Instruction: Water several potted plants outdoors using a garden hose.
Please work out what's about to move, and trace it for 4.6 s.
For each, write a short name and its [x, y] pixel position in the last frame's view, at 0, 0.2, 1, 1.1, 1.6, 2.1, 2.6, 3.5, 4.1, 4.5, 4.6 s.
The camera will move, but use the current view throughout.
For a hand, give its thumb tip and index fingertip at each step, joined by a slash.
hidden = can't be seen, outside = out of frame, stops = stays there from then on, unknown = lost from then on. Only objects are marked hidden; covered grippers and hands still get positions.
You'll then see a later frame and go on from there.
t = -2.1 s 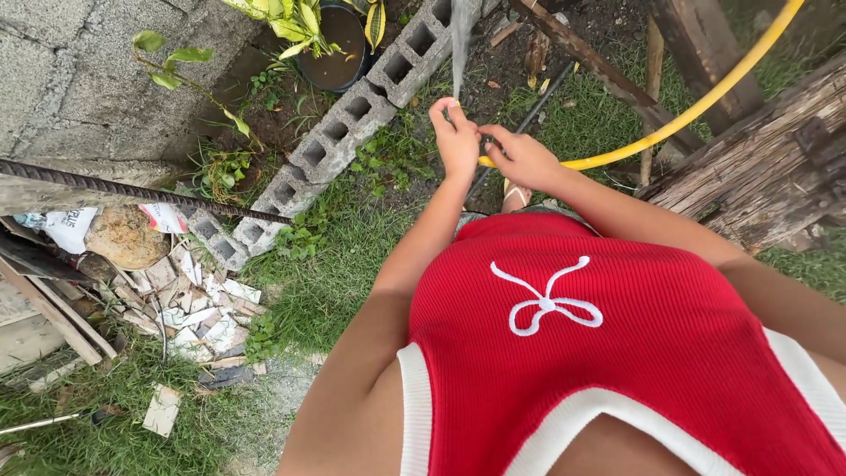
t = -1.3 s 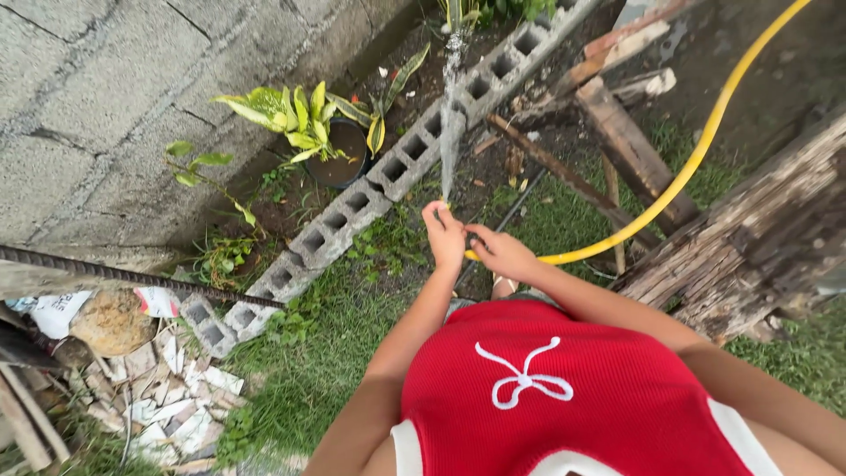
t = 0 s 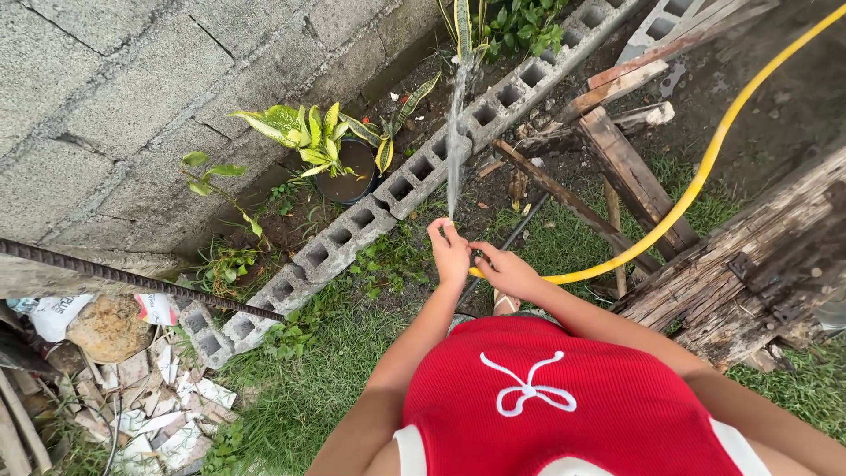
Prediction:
yellow garden hose: [673, 217] [672, 216] [672, 217] [672, 218] [672, 217] [672, 218] [673, 218] [671, 218] [666, 224] [653, 235] [646, 242]

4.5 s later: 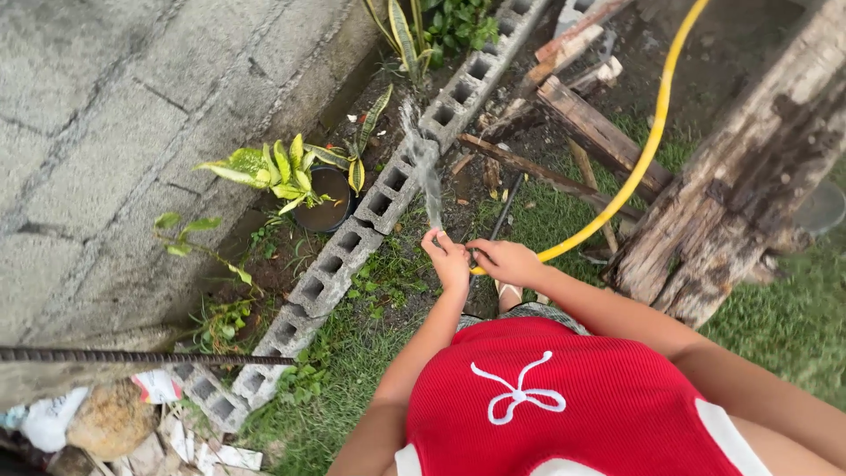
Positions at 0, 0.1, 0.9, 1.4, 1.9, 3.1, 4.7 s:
yellow garden hose: [632, 182] [628, 191] [644, 227] [802, 237] outside outside outside
left hand: [442, 233]/[441, 232] [445, 234]/[445, 232] [548, 303]/[542, 269] [699, 372]/[682, 339] outside outside outside
right hand: [476, 257]/[469, 247] [477, 259]/[471, 249] [544, 308]/[569, 266] [673, 426]/[660, 407] outside outside outside

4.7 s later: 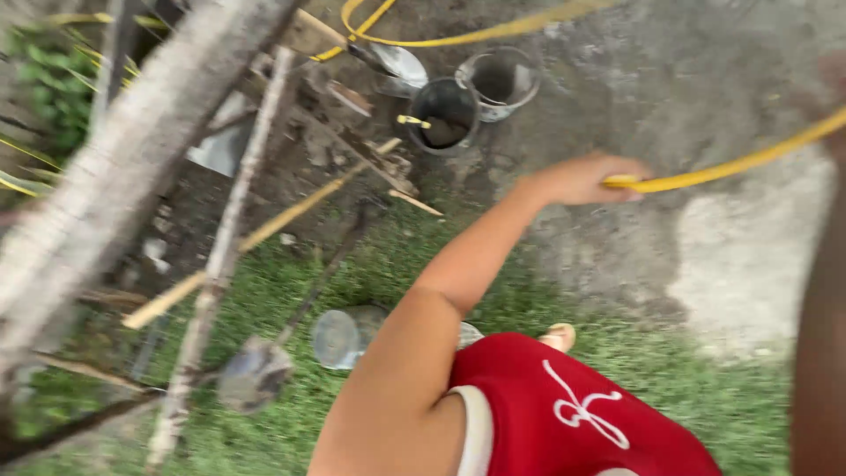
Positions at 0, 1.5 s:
yellow garden hose: [740, 164] [723, 50]
left hand: [632, 202]/[646, 180] outside
right hand: [832, 96]/[840, 60] [716, 48]/[714, 58]

